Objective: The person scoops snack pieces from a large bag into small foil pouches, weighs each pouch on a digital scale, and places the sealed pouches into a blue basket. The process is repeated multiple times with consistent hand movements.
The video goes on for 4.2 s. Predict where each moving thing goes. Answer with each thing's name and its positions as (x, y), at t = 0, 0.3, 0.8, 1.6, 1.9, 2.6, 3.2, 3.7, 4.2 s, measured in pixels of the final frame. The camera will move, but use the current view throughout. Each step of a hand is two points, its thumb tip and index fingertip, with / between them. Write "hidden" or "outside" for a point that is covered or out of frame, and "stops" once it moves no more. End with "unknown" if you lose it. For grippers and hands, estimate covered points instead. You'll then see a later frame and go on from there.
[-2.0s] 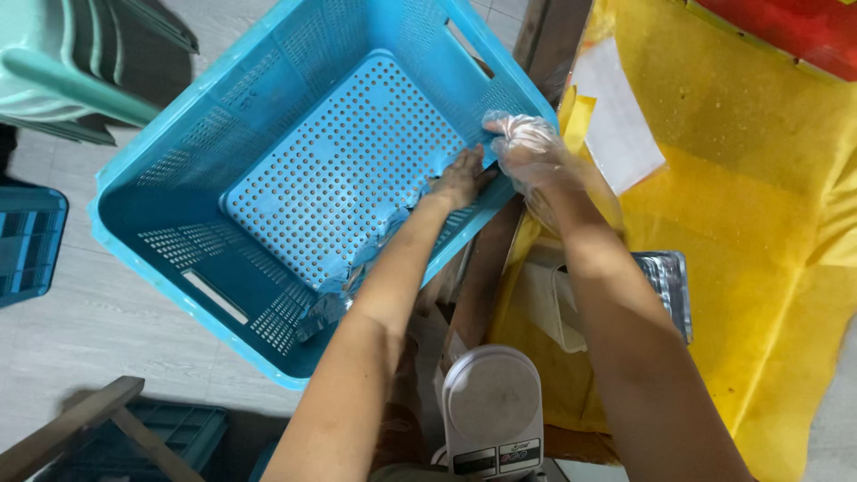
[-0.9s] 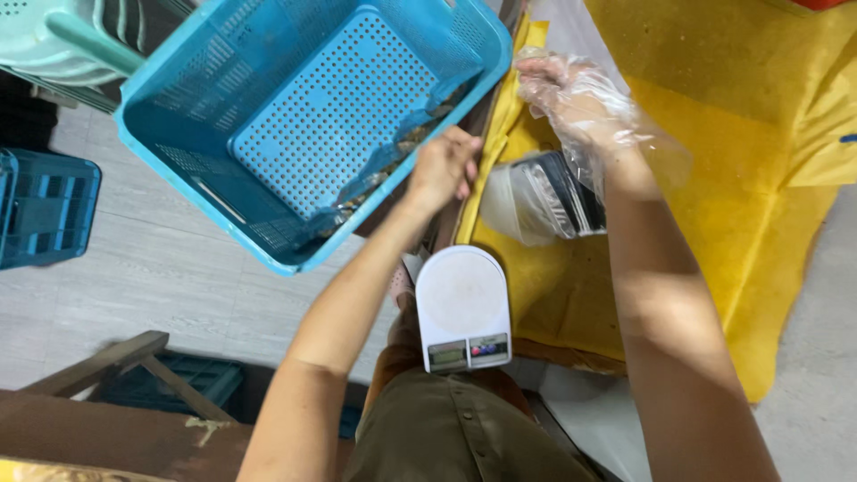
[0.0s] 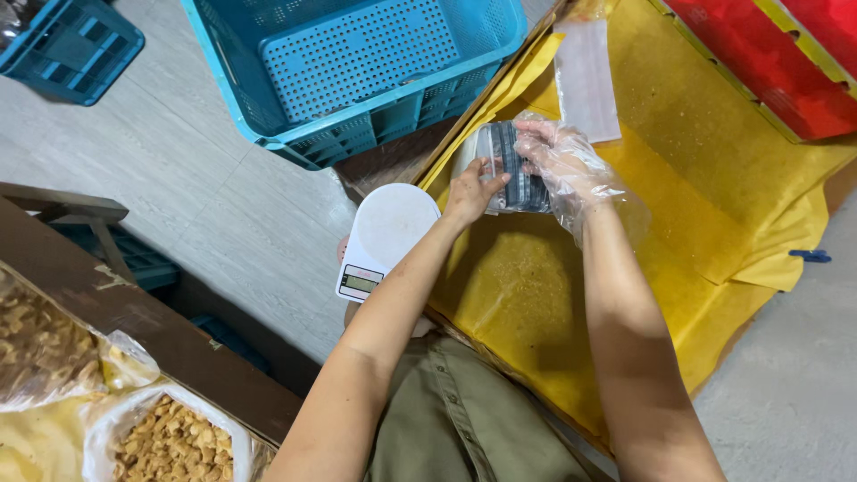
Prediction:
foil pouch with clear front: hidden (499, 165) (465, 175) outside outside outside outside outside outside
left hand: (507, 177)/(485, 158) (495, 175)/(491, 165) (456, 175)/(459, 183) (217, 466)/(213, 470) outside outside outside outside outside
right hand: (519, 144)/(516, 126) (513, 146)/(508, 127) (483, 153)/(478, 137) outside outside outside outside outside outside

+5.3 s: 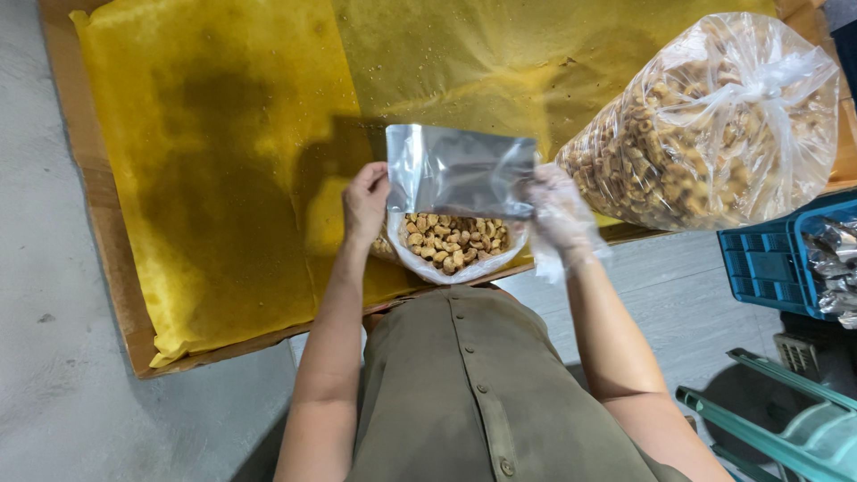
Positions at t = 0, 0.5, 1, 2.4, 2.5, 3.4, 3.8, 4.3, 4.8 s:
foil pouch with clear front: (459, 171) (469, 172) (482, 175) (390, 134) (396, 134) (443, 156) (464, 183) (487, 187) (490, 182)
handful of snack pieces: hidden hidden hidden hidden hidden (478, 177) (527, 166) (517, 175) (521, 160)
left hand: (390, 180)/(393, 171) (399, 169)/(401, 179) (407, 174)/(408, 168) (364, 143)/(381, 113) (370, 144)/(386, 113) (422, 165)/(437, 127) (474, 206)/(475, 170) (492, 202)/(483, 161) (488, 208)/(487, 158)
right hand: (527, 182)/(516, 177) (538, 183)/(545, 180) (537, 179)/(529, 179) (449, 200)/(455, 169) (454, 200)/(451, 174) (473, 186)/(472, 169) (536, 167)/(535, 145) (528, 168)/(530, 159) (532, 148)/(546, 140)

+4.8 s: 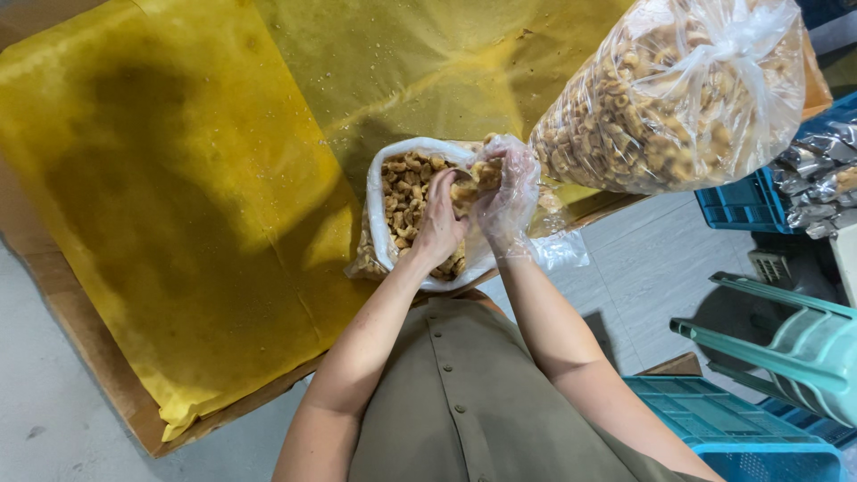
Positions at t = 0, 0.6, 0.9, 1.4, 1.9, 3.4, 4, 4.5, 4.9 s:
foil pouch with clear front: (459, 193) (445, 188) (418, 185) (397, 179) (395, 186) (455, 201) (421, 188) (413, 185) (412, 186)
left hand: (462, 220)/(451, 170) (446, 211)/(444, 174) (404, 204)/(411, 167) (383, 195)/(386, 159) (384, 202)/(384, 163) (451, 208)/(450, 171) (406, 206)/(413, 164) (398, 203)/(402, 169) (396, 203)/(400, 169)
right hand: (495, 162)/(508, 149) (461, 194)/(465, 198) (455, 202)/(474, 173) (442, 251)/(445, 215) (465, 238)/(447, 222) (487, 181)/(469, 186) (466, 201)/(469, 174) (449, 195)/(461, 161) (459, 208)/(453, 189)

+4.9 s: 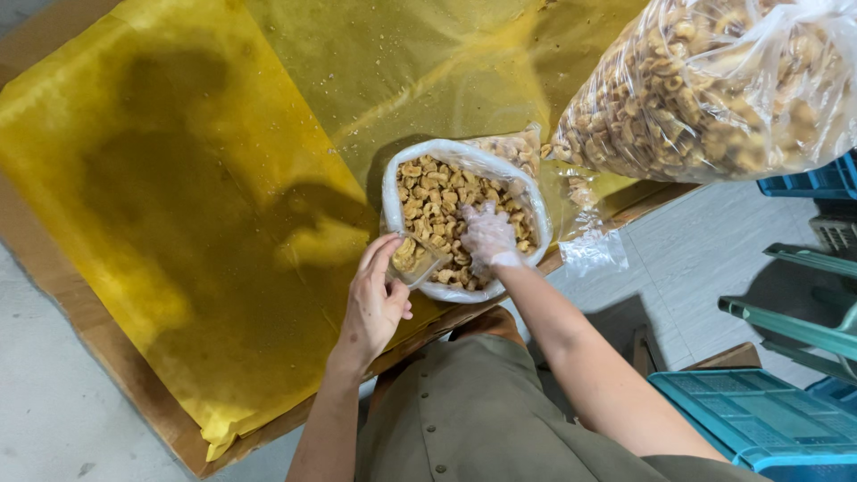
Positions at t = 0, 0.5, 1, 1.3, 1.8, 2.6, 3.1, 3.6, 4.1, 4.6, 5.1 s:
foil pouch with clear front: (416, 258) (441, 247) (469, 252) (472, 255) (453, 245) (438, 255) (474, 271) outside outside outside outside
handful of snack pieces: hidden (511, 223) (506, 245) (527, 258) (491, 262) hidden hidden hidden hidden hidden hidden
left hand: (400, 283)/(401, 240) (433, 273)/(430, 225) (468, 276)/(450, 219) (455, 264)/(457, 227) (438, 267)/(443, 223) (414, 269)/(429, 237) (447, 280)/(473, 251) (707, 479)/outside outside outside outside
right hand: (474, 240)/(466, 215) (506, 227)/(514, 193) (517, 235)/(527, 222) (539, 235)/(536, 232) (510, 236)/(506, 225) (531, 224)/(527, 224) (553, 254)/(542, 237) outside outside outside outside

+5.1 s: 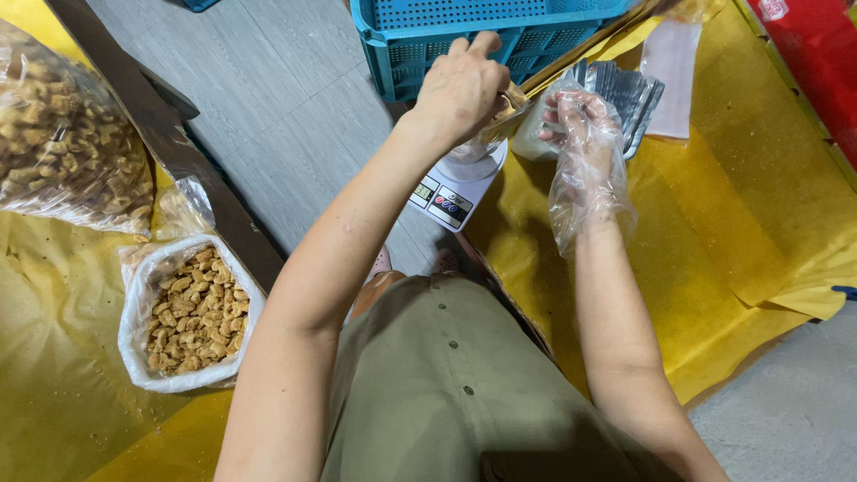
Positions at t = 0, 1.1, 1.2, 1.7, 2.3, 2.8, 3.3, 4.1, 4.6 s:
foil pouch with clear front: (489, 126) (482, 119) (482, 119) (482, 119) (477, 106) (438, 60) (363, 101) (318, 134) (333, 131)
left hand: (496, 95)/(499, 88) (259, 180)/(237, 182) (220, 244)/(193, 258) (313, 139)/(317, 86) (475, 103)/(472, 84) (422, 5)/(396, 5) (329, 70)/(355, 39) (274, 99)/(285, 76) (138, 175)/(133, 160)
right hand: (564, 102)/(560, 97) (561, 106)/(560, 99) (564, 109)/(561, 105) (550, 120)/(547, 116) (544, 130)/(540, 125) (487, 143)/(464, 132) (413, 138)/(387, 133) (389, 163)/(371, 158) (393, 170)/(376, 169)

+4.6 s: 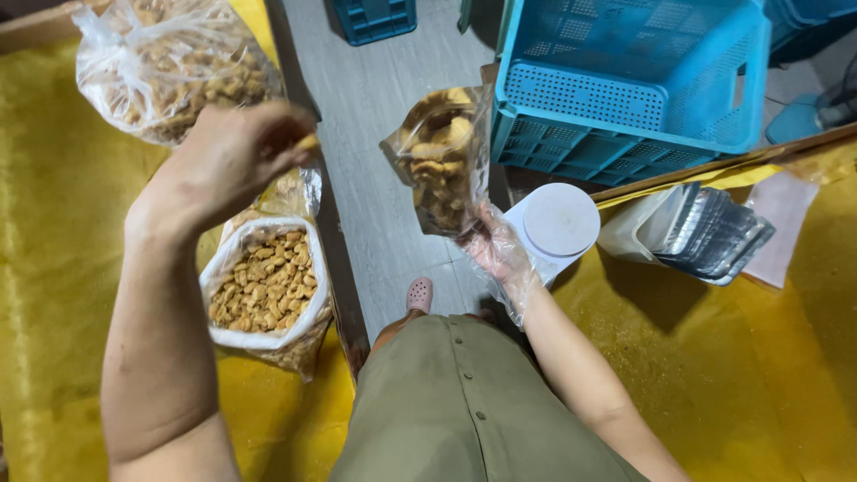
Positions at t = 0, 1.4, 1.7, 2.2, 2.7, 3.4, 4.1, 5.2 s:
foil pouch with clear front: (441, 161) (467, 268) (467, 261) (476, 250) (495, 236) outside (504, 101) (559, 12)
left hand: (301, 163)/(298, 150) (481, 201)/(466, 197) (469, 198)/(476, 175) (487, 170)/(483, 175) (482, 171)/(486, 164) outside (494, 111)/(506, 93) (671, 168)/(655, 142)
right hand: (486, 207)/(470, 202) (484, 200)/(491, 195) (505, 199)/(505, 191) (514, 183)/(516, 185) (537, 167)/(529, 170) outside (525, 99)/(522, 98) (739, 119)/(743, 107)

